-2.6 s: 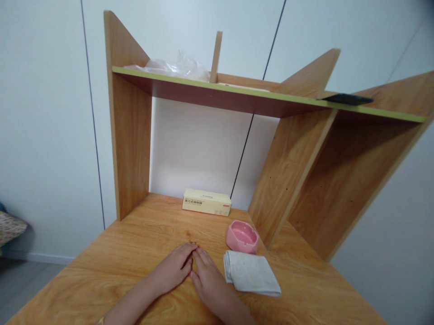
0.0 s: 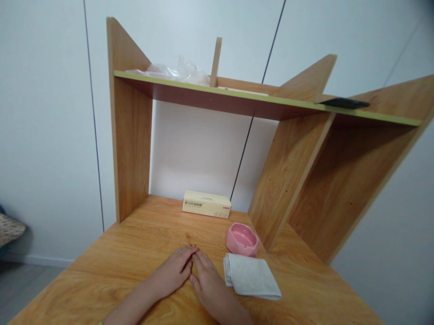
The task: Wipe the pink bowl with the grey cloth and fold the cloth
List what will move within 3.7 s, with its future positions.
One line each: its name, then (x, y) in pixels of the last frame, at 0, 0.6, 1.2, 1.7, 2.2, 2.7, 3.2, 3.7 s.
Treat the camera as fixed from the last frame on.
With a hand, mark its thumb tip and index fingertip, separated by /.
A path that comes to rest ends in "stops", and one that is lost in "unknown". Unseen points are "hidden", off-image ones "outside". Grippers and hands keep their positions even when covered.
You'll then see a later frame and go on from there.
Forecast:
left hand: (188, 266)/(200, 251) (188, 265)/(199, 251) (187, 266)/(200, 251) (188, 265)/(199, 251) (188, 266)/(200, 251) (196, 255)/(203, 245) (237, 233)/(227, 232) unknown

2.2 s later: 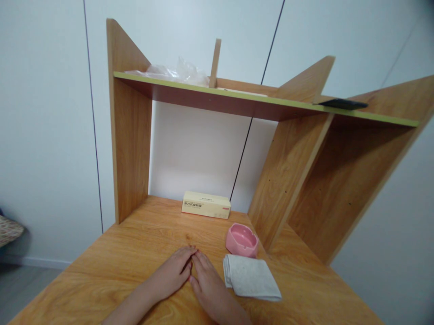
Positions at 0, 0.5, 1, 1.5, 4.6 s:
pink bowl: (242, 240) (242, 240) (244, 241) hidden (164, 226)
left hand: (188, 267)/(199, 251) (196, 256)/(203, 246) (237, 233)/(227, 232) unknown
right hand: (194, 280)/(190, 254) (193, 278)/(187, 253) (191, 275)/(184, 257) (191, 276)/(183, 254) (190, 255)/(190, 244)

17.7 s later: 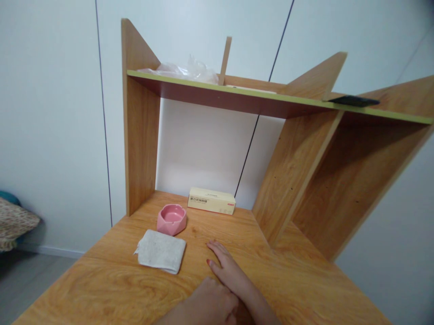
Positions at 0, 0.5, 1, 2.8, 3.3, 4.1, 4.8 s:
pink bowl: (172, 218) (172, 218) (172, 218) (188, 219) (200, 240) (210, 246) (214, 249)
grey cloth: (161, 251) (161, 251) (197, 248) (241, 240) (245, 251) (249, 254) (250, 245)
right hand: (210, 262)/(205, 246) (174, 280)/(173, 250) (219, 239)/(214, 238) (240, 231)/(237, 230) (216, 241)/(215, 235) (221, 239)/(233, 223) (226, 241)/(237, 218)

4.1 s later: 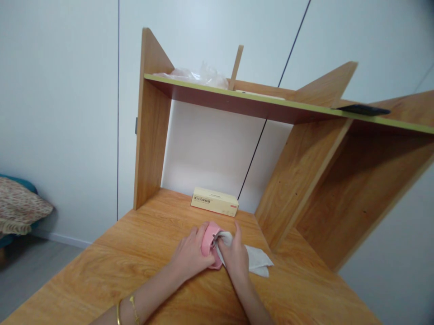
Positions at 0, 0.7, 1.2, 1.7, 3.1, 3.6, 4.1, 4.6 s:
grey cloth: (250, 255) (251, 247) (241, 251) (231, 254) (252, 257) (235, 253) (248, 258) (255, 257)
left hand: (212, 255)/(210, 225) (215, 260)/(213, 229) (218, 252)/(203, 214) (216, 257)/(209, 224) (214, 254)/(206, 223) (213, 255)/(207, 224) (211, 257)/(205, 227) (212, 257)/(212, 229)
right hand: (223, 238)/(235, 224) (228, 240)/(240, 219) (231, 240)/(241, 224) (229, 238)/(245, 223) (226, 244)/(235, 224) (225, 237)/(238, 224) (224, 243)/(234, 226) (229, 245)/(235, 223)

